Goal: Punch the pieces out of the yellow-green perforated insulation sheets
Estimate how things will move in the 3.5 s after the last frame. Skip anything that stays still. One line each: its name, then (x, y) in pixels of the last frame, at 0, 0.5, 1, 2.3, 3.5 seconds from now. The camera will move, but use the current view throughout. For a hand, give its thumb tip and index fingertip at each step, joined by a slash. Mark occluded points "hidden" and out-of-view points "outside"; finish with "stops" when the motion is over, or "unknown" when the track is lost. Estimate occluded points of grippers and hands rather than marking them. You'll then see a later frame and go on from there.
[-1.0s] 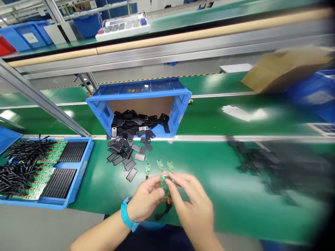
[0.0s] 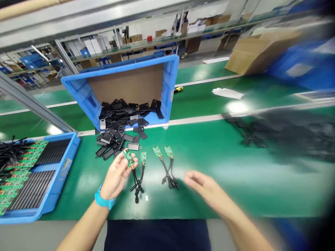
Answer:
green circuit board with black cables: (130, 160) (129, 169) (147, 150) (136, 156) (135, 160)
left hand: (128, 160)/(129, 153) (127, 167)/(130, 162) (133, 140)/(134, 135) (123, 151)/(130, 146) (134, 156)/(133, 153)
right hand: (185, 176)/(188, 182) (164, 124)/(165, 125) (151, 151)/(147, 154) (144, 164)/(147, 168) (138, 165)/(141, 171)

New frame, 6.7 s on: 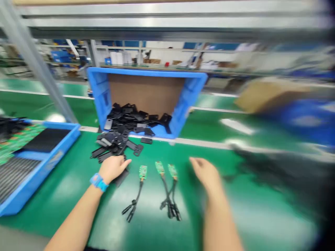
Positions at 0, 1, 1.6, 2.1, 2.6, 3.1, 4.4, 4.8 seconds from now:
green circuit board with black cables: (143, 174) (143, 174) (146, 164) (147, 169) (150, 175) (151, 175) (149, 156) (143, 160)
black plastic housing: (121, 178) (124, 175) (130, 162) (139, 174) (143, 177) (142, 177) (135, 167) (134, 161)
left hand: (130, 160)/(122, 167) (123, 177)/(115, 176) (127, 157)/(127, 151) (146, 171)/(147, 161) (153, 183)/(153, 168) (153, 179)/(152, 166) (130, 156)/(131, 155) (121, 150)/(131, 148)
right hand: (194, 159)/(194, 161) (179, 155)/(182, 164) (145, 173)/(150, 178) (151, 169)/(153, 175) (152, 171)/(151, 172) (154, 171)/(152, 175) (150, 167)/(148, 172) (146, 170)/(143, 175)

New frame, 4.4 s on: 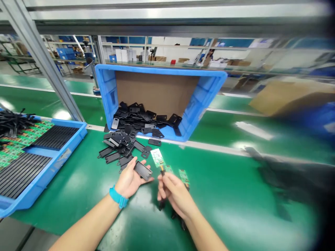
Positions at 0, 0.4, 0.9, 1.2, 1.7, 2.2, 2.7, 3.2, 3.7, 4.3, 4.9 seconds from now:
green circuit board with black cables: (159, 160) (150, 165) (145, 167) (145, 168) (144, 170) (144, 171) (143, 171) (142, 170) (132, 161) (147, 165) hidden
black plastic housing: (142, 171) (142, 165) (142, 166) (144, 167) (142, 167) (143, 169) (141, 169) (141, 168) (130, 160) (147, 165) (151, 172)
flat black plastic cover: (154, 142) (154, 142) (154, 142) (154, 142) (154, 142) (154, 142) (154, 142) (154, 142) (154, 142) (165, 161) (153, 169)
left hand: (138, 160)/(139, 158) (130, 154)/(141, 152) (132, 154)/(142, 151) (145, 163)/(143, 152) (146, 162)/(143, 153) (145, 163)/(143, 159) (143, 164)/(141, 159) (141, 164)/(140, 158) (133, 153)/(134, 156) (147, 164)/(150, 165) (158, 179)/(156, 163)
right hand: (162, 175)/(158, 179) (157, 177)/(154, 182) (152, 180)/(151, 185) (151, 179)/(151, 186) (150, 180)/(150, 187) (150, 179)/(151, 187) (150, 179)/(150, 185) (147, 179)/(149, 186) (145, 160)/(146, 166) (165, 153)/(164, 147) (158, 170)/(156, 165)

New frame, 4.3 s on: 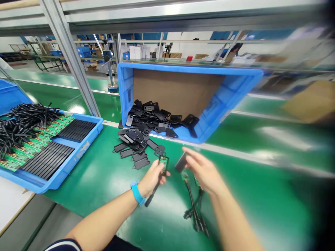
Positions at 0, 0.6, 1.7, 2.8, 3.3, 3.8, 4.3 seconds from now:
green circuit board with black cables: (185, 177) (185, 177) (185, 177) (173, 170) (178, 176) (178, 176) (180, 178)
black plastic housing: (163, 164) (168, 172) hidden hidden hidden hidden hidden
flat black plastic cover: (181, 162) (170, 169) hidden hidden hidden hidden hidden
left hand: (164, 163)/(166, 164) (175, 179)/(173, 163) (135, 142)/(137, 137) (181, 180)/(175, 166) (185, 187)/(180, 173) (185, 188)/(180, 173) (186, 190)/(183, 175)
right hand: (184, 154)/(181, 148) (175, 170)/(173, 165) unknown

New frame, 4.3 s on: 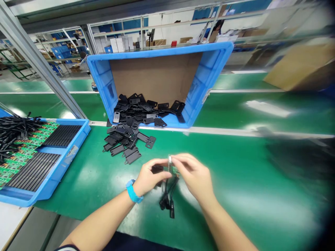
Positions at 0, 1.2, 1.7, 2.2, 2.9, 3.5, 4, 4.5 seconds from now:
green circuit board with black cables: (170, 165) (160, 158) (163, 149) (172, 143) (159, 150) (153, 157) (151, 158) (151, 160)
black plastic housing: (158, 171) (151, 173) (144, 157) (147, 159) (146, 154) (147, 155) (147, 156) (147, 158)
left hand: (172, 175)/(169, 161) (161, 162)/(156, 159) (132, 147)/(141, 147) (151, 160)/(147, 148) (140, 147)/(147, 147) (146, 149)/(146, 144) (149, 151)/(147, 150) (149, 155)/(147, 152)
right hand: (173, 160)/(170, 161) (185, 137)/(184, 140) (161, 165)/(159, 170) (170, 157)/(166, 164) (163, 164)/(160, 170) (156, 166)/(157, 175) (154, 166)/(155, 173) (153, 165)/(156, 176)

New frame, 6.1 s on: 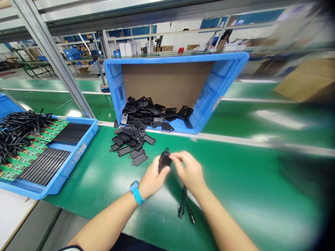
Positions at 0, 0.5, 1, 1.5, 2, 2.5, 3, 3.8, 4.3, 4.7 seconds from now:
green circuit board with black cables: (180, 167) (180, 167) (180, 167) (173, 164) (168, 161) (170, 161) (173, 162) (171, 163) (163, 157) (157, 157)
black plastic housing: hidden hidden hidden (144, 148) (152, 159) (161, 168) (164, 169) (161, 165) (149, 155) (152, 157)
left hand: (168, 166)/(167, 156) (175, 175)/(173, 158) (117, 139)/(114, 141) (155, 150)/(152, 146) (169, 161)/(165, 163) (172, 167)/(169, 172) (174, 169)/(169, 174) (172, 167)/(168, 171) (162, 156)/(157, 154) (138, 148)/(158, 144)
right hand: (173, 157)/(171, 159) (179, 160)/(174, 161) (200, 160)/(206, 170) (176, 171)/(181, 175) (179, 167)/(181, 169) (172, 164)/(171, 159) (177, 163)/(173, 162) (189, 144)/(188, 148) (165, 168)/(165, 177) (163, 170)/(160, 178)

